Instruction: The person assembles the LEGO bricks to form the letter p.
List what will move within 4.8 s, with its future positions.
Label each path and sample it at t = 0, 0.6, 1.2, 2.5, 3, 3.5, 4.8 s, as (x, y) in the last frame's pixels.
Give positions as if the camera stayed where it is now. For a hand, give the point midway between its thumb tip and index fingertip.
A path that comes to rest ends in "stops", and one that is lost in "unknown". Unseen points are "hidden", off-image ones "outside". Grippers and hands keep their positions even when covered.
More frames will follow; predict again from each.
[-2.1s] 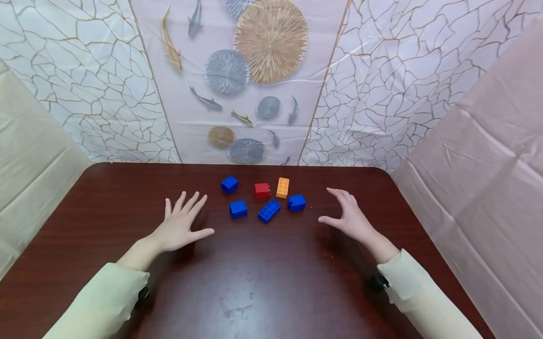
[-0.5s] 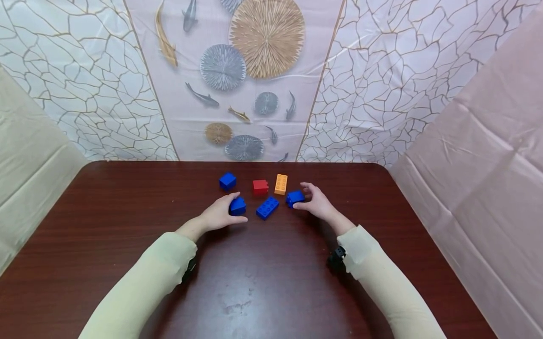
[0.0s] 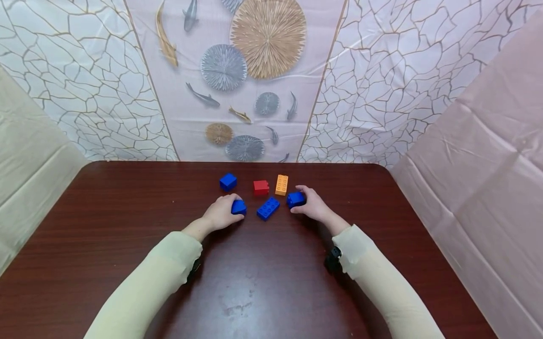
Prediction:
small blue square brick: (239, 207) (238, 209) (236, 212) (261, 230) stops
small blue square brick: (296, 199) (298, 200) hidden (301, 200) (300, 200) (296, 195) (270, 212)
left hand: (249, 208) (248, 209) (245, 211) (269, 229) stops

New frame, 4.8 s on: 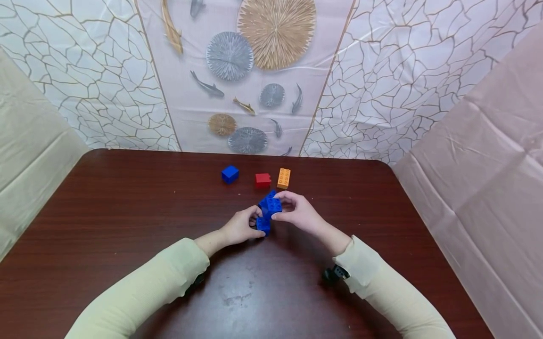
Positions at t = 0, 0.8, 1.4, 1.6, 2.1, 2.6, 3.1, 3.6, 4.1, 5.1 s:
small blue square brick: (273, 206) (267, 216) stops
right hand: (278, 207) (273, 216) (271, 216) (270, 216) (268, 217) (266, 216) (270, 216) (274, 216) (274, 217) (284, 198)

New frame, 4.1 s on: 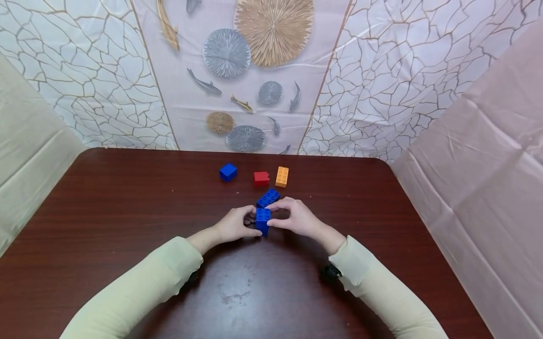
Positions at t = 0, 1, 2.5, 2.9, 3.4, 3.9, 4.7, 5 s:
long blue brick: (268, 199) (268, 199) (274, 200) (281, 197) (285, 196) (284, 196) (277, 201) (274, 204)
right hand: (272, 215) (282, 196) (274, 201) (280, 198) (284, 195) (282, 196) (275, 201) (271, 205)

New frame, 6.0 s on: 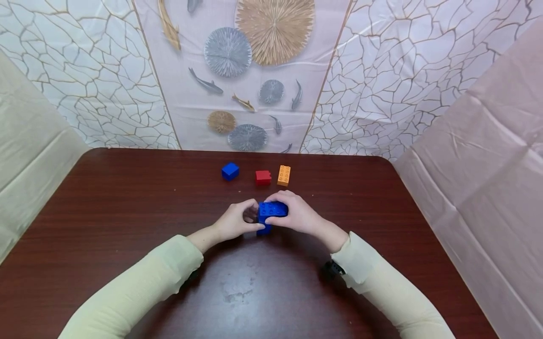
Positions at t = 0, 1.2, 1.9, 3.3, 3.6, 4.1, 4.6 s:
right hand: (270, 210) (276, 210) (276, 211) (286, 180) (278, 174) (268, 177) (267, 176)

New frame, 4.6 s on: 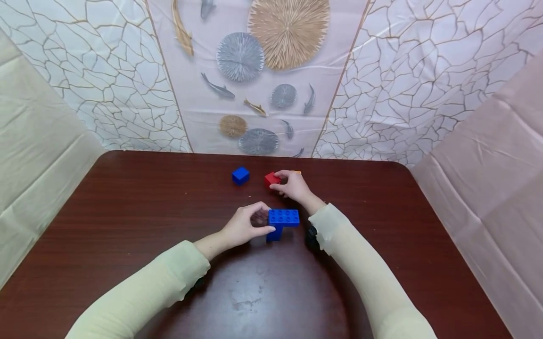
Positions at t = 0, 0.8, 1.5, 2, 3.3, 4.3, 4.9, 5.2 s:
red square brick: (272, 180) (271, 184) (275, 185) (289, 181) (293, 186) (280, 206) stops
right hand: (278, 180) (278, 182) (284, 184) (293, 179) (297, 183) (281, 205) (280, 209) (280, 209)

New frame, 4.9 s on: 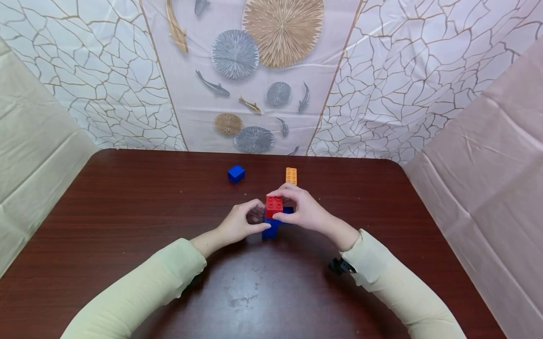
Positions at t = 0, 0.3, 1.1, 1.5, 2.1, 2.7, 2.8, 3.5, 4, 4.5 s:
small blue square brick: (269, 234) (269, 235) (269, 235) (269, 235) (258, 230) (234, 228) stops
small blue square brick: (272, 228) (272, 228) (273, 228) (272, 228) (261, 224) (236, 222) stops
long blue brick: (283, 214) (283, 213) (281, 219) (281, 220) (270, 211) (244, 209) stops
red square brick: (274, 206) (274, 207) (273, 208) (273, 207) (260, 202) (234, 200) stops
small blue square brick: (236, 174) (236, 174) (236, 174) (236, 174) (236, 174) (236, 174) (236, 174) (235, 175) (238, 178) (251, 166)
left hand: (274, 219) (274, 219) (275, 219) (274, 219) (264, 213) (239, 211) stops
right hand: (275, 206) (276, 206) (278, 204) (278, 204) (283, 177) (250, 171) (247, 172) (240, 174) (244, 177) (253, 167)

